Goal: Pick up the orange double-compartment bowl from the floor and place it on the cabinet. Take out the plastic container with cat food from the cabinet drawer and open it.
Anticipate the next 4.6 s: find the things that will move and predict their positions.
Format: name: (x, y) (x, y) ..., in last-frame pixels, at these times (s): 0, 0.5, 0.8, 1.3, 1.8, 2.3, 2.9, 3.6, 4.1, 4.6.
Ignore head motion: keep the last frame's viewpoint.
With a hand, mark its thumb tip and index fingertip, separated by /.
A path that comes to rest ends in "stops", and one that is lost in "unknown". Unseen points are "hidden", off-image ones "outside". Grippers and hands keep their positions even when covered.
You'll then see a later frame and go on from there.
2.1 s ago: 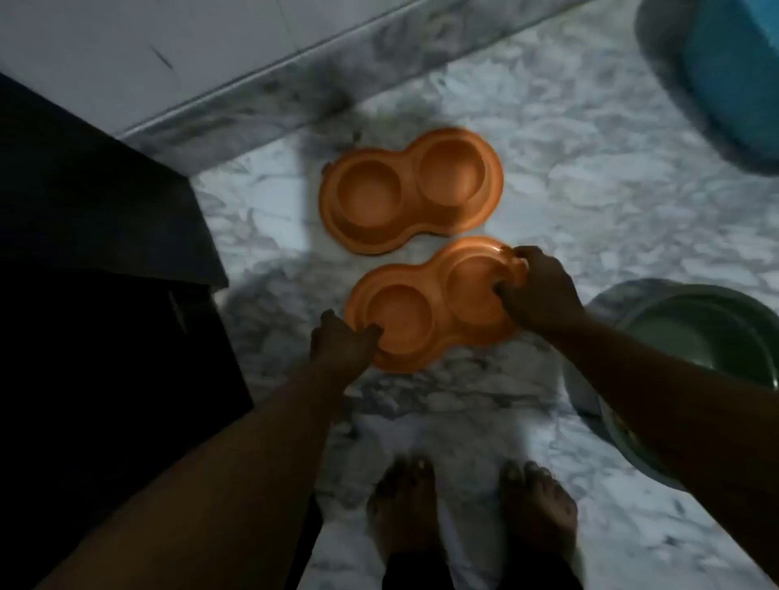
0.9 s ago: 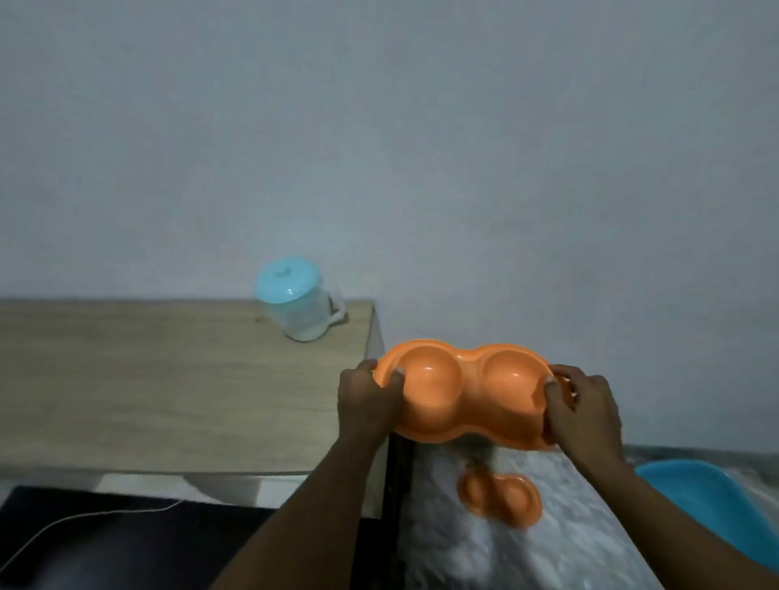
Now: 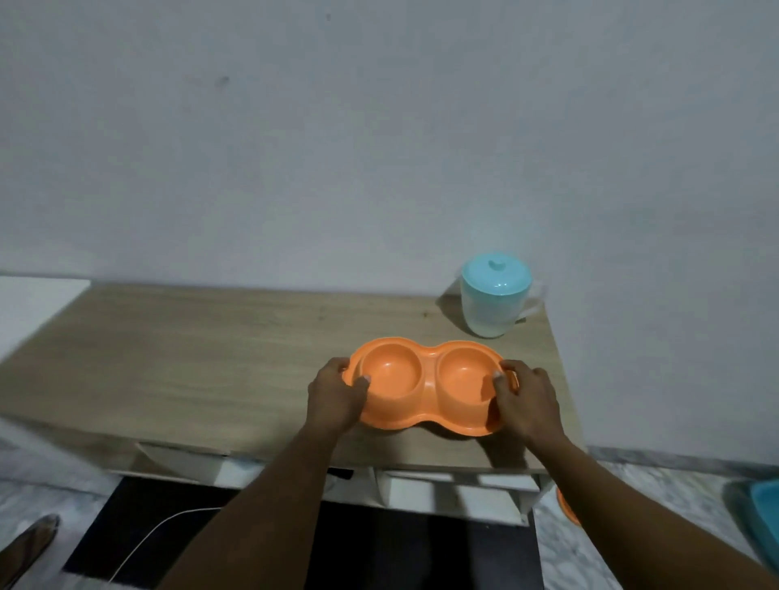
orange double pet bowl: (430, 384) (418, 378) stops
clear plastic cat food container: hidden hidden hidden (449, 471) (449, 471) (451, 466) (432, 530) (224, 422) (255, 376) (259, 373)
clear blue-rimmed container lid: hidden hidden hidden hidden (455, 456) (454, 450) (438, 510) (239, 402) (265, 369) (271, 369)
left hand: (367, 378)/(350, 364) (364, 371)/(353, 363) (352, 377)/(326, 362) (361, 501)/(345, 456) (430, 500)/(411, 483) (441, 467)/(428, 470) (422, 526)/(405, 518) (219, 421)/(202, 417) (248, 374)/(234, 385) (246, 379)/(247, 385)
right hand: (498, 373)/(504, 363) (472, 367)/(482, 362) (466, 369)/(488, 360) (466, 543)/(490, 525) (482, 500)/(493, 483) (473, 472)/(477, 471) (461, 541)/(468, 523) (273, 430)/(281, 411) (293, 374)/(309, 371) (297, 377)/(304, 385)

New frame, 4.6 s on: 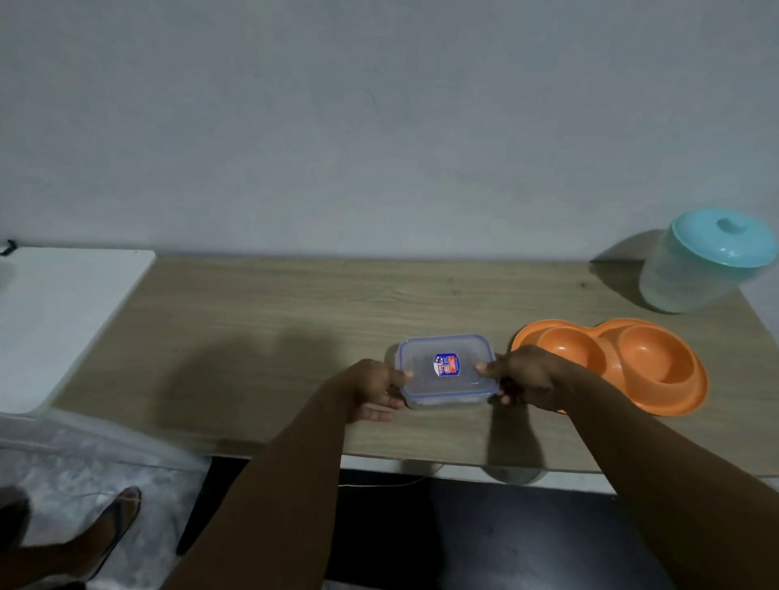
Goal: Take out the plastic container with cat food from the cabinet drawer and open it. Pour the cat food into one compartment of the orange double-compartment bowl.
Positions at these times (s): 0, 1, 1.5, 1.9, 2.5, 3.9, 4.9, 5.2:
clear plastic cat food container: (447, 375) (417, 360) (430, 363) (450, 366) (447, 367) (445, 361) (660, 324) (689, 346)
clear blue-rimmed container lid: (447, 366) (423, 351) (437, 354) (457, 355) (389, 286) (362, 371) stops
left hand: (413, 378)/(409, 383) (401, 365)/(396, 372) (416, 366)/(409, 361) (432, 367)/(425, 364) (333, 279)/(344, 286) (417, 337)/(419, 356) (564, 322)/(549, 314) (576, 417)/(535, 348)
right hand: (476, 373)/(485, 383) (450, 354)/(451, 372) (467, 355)/(468, 360) (486, 355)/(496, 355) (437, 297)/(417, 294) (480, 343)/(489, 337) (680, 314)/(672, 312) (693, 313)/(684, 309)

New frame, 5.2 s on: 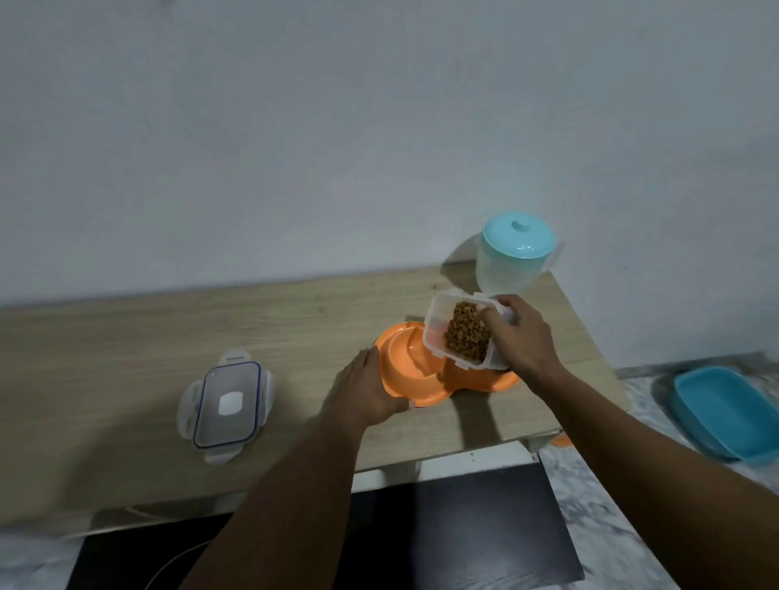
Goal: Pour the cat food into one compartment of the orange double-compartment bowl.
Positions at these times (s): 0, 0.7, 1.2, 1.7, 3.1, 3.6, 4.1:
clear plastic cat food container: (467, 331) (449, 325) (456, 330) (450, 329) (313, 373) (307, 381) (306, 380)
left hand: (419, 408)/(389, 350) (412, 409)/(384, 359) (413, 409)/(384, 358) (413, 409)/(385, 359) (286, 380)/(287, 373) (272, 388)/(278, 382) (433, 373)/(409, 317)
right hand: (483, 302)/(486, 298) (454, 294)/(465, 289) (457, 302)/(469, 291) (448, 304)/(463, 291) (344, 368)/(337, 382) (333, 382)/(339, 382) (515, 289)/(508, 305)

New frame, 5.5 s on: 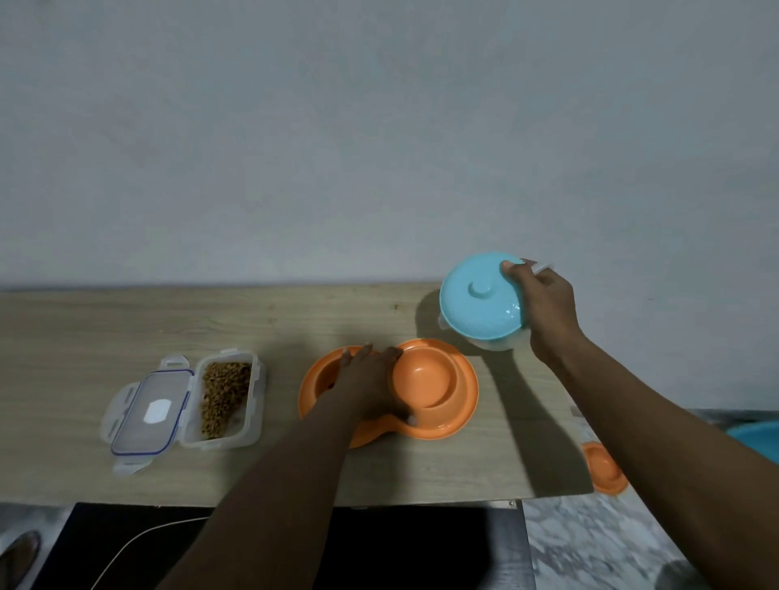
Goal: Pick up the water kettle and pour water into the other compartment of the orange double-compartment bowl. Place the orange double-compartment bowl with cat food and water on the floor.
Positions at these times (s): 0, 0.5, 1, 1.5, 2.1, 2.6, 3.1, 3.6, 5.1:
orange double pet bowl: (389, 391) (388, 392) (388, 392) (388, 392) (388, 392) (388, 392) (388, 392) (391, 397) outside
water jug with blue lid: (487, 302) (477, 327) (486, 307) (489, 285) (492, 317) (487, 292) stops
left hand: (417, 422)/(399, 346) (417, 420)/(402, 347) (419, 421)/(401, 347) (419, 421)/(401, 347) (418, 421)/(401, 347) (417, 422)/(401, 347) (353, 353)/(326, 339) (320, 400)/(308, 389) outside
right hand: (505, 265)/(506, 266) (480, 298)/(492, 285) (486, 277)/(502, 256) (491, 251)/(507, 228) (514, 282)/(514, 288) (514, 255)/(511, 266) (477, 369)/(480, 376) (479, 379)/(480, 376) outside

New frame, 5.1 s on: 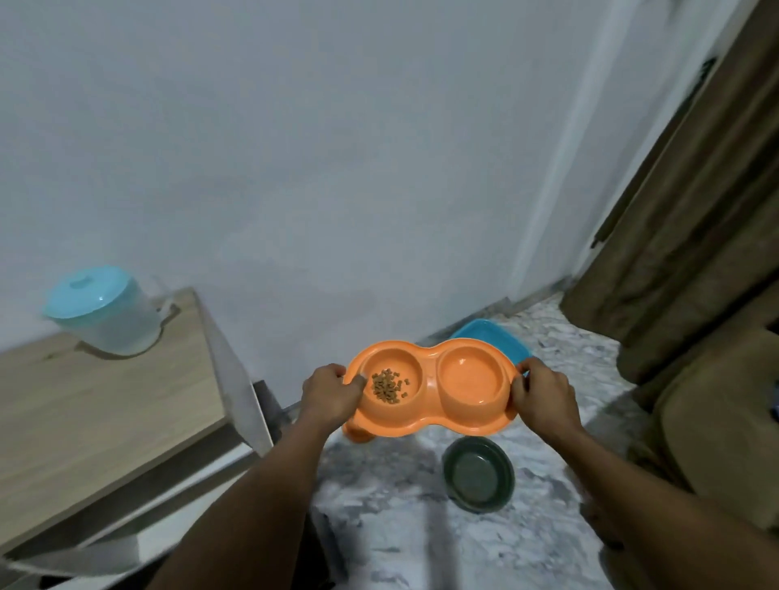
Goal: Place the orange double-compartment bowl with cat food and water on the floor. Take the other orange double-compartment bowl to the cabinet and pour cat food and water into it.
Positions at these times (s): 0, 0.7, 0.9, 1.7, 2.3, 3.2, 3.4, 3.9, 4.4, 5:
orange double pet bowl: (430, 387) (445, 348) (440, 369) (434, 392) stops
orange double pet bowl: (358, 432) (358, 432) (358, 432) (358, 432) (358, 432) (374, 399) (374, 380) (340, 300) (122, 396) outside
left hand: (365, 372)/(353, 382) (407, 343)/(402, 343) (410, 364)/(402, 360) (412, 384)/(406, 376) (393, 385)/(385, 379) (347, 415)/(342, 413) (344, 400)/(340, 398) (291, 335)/(295, 346) (63, 413)/(59, 436) outside
right hand: (516, 374)/(515, 375) (497, 351)/(497, 350) (483, 374)/(483, 372) (462, 402)/(465, 401) (433, 390)/(434, 387) (406, 401)/(405, 392) (409, 383)/(408, 376) (396, 304)/(392, 298) (268, 345)/(261, 335) (145, 380)/(148, 374)

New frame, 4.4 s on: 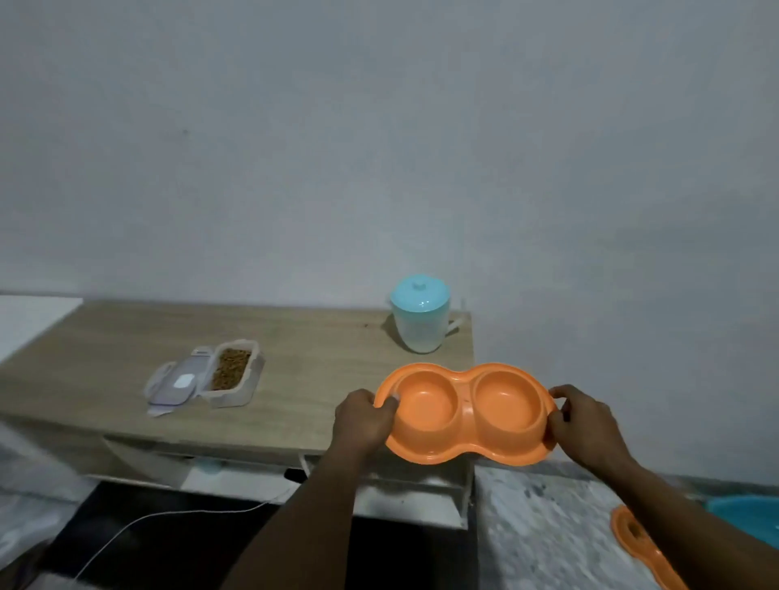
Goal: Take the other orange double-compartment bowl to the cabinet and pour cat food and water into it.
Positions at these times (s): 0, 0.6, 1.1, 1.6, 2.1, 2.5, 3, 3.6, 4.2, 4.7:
orange double pet bowl: (465, 414) (354, 384) (342, 376) (287, 370) stops
clear plastic cat food container: (231, 372) (231, 372) (231, 372) (231, 372) (243, 349) (321, 333) (334, 359) (330, 359) stops
left hand: (396, 390)/(384, 404) (309, 385)/(300, 389) (296, 370)/(290, 366) (204, 365)/(201, 373) (221, 358)/(223, 355) (272, 346)/(283, 343) (283, 414)/(298, 373) stops
right hand: (556, 416)/(549, 400) (427, 382)/(429, 378) (420, 369)/(431, 372) (255, 366)/(259, 376) (253, 353)/(257, 351) (331, 330)/(338, 328) (332, 340)/(357, 336) (320, 351)/(344, 332) (317, 348)/(343, 330) (312, 348)/(337, 330)

